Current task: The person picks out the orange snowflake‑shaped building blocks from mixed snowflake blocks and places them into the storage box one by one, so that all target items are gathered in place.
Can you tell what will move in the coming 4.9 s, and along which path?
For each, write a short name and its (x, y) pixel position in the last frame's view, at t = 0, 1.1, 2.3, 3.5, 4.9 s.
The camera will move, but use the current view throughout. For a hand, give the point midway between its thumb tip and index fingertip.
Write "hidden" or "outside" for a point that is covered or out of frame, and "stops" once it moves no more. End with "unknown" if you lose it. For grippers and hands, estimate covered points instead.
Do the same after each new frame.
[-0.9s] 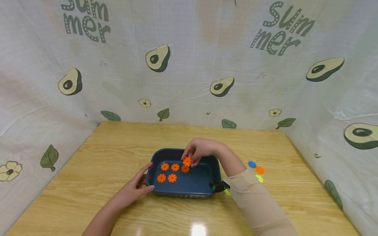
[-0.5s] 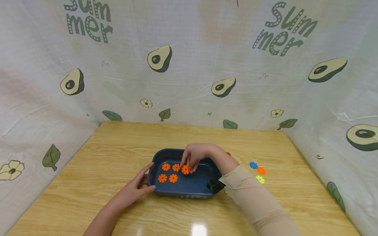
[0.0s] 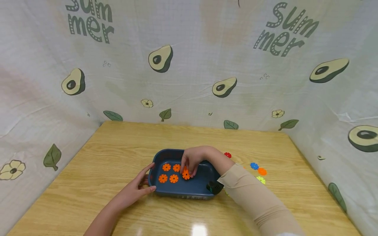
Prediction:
right hand: (186, 175) (186, 177) (202, 174) (240, 176) (245, 174)

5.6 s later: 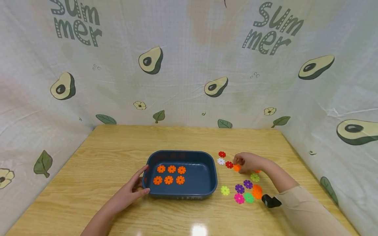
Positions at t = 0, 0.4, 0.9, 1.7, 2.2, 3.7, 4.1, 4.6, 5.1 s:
orange snowflake block: (237, 168) (237, 169) (237, 168) (233, 164) (224, 161) (193, 162) (191, 164) (191, 166) (190, 168)
right hand: (239, 172) (240, 172) (240, 173) (233, 170) (225, 165) (193, 161) (191, 165) (191, 168) (190, 168)

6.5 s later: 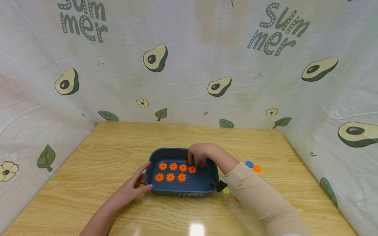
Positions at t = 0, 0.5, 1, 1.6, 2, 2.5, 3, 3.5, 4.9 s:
orange snowflake block: hidden hidden hidden (259, 193) (259, 193) (259, 193) (259, 193) (258, 193) (257, 184)
right hand: (194, 168) (197, 171) (208, 172) (228, 178) (242, 186) (255, 192) (260, 195) (261, 197) (259, 190)

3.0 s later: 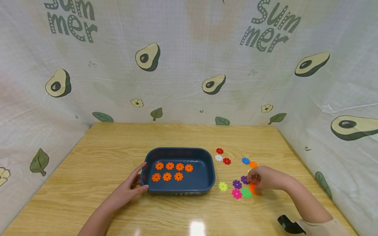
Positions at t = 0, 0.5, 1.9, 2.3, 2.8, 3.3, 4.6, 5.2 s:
orange snowflake block: (253, 189) (253, 189) (252, 181) (242, 173) (224, 164) (206, 163) (189, 168) (188, 172)
right hand: (255, 192) (257, 194) (255, 187) (242, 179) (224, 169) (206, 168) (190, 169) (188, 171)

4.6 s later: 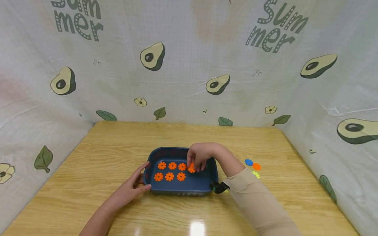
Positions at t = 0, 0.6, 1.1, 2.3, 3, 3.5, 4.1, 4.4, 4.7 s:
orange snowflake block: (192, 168) (191, 172) (191, 174) (191, 178) stops
right hand: (193, 170) (191, 172) (190, 174) (193, 174) (203, 168) (218, 159) (239, 160) (248, 163) (255, 165)

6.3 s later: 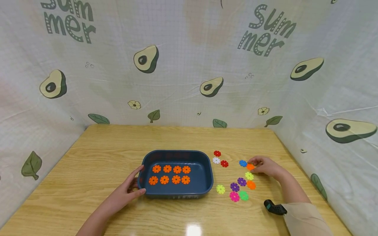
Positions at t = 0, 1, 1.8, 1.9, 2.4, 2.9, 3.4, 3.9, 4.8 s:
orange snowflake block: (250, 167) (251, 166) (253, 167) (253, 166) (242, 166) (227, 165) (213, 164) (202, 163) (196, 166)
right hand: (252, 170) (254, 170) (254, 169) (254, 169) (244, 169) (229, 168) (215, 167) (203, 166) (197, 168)

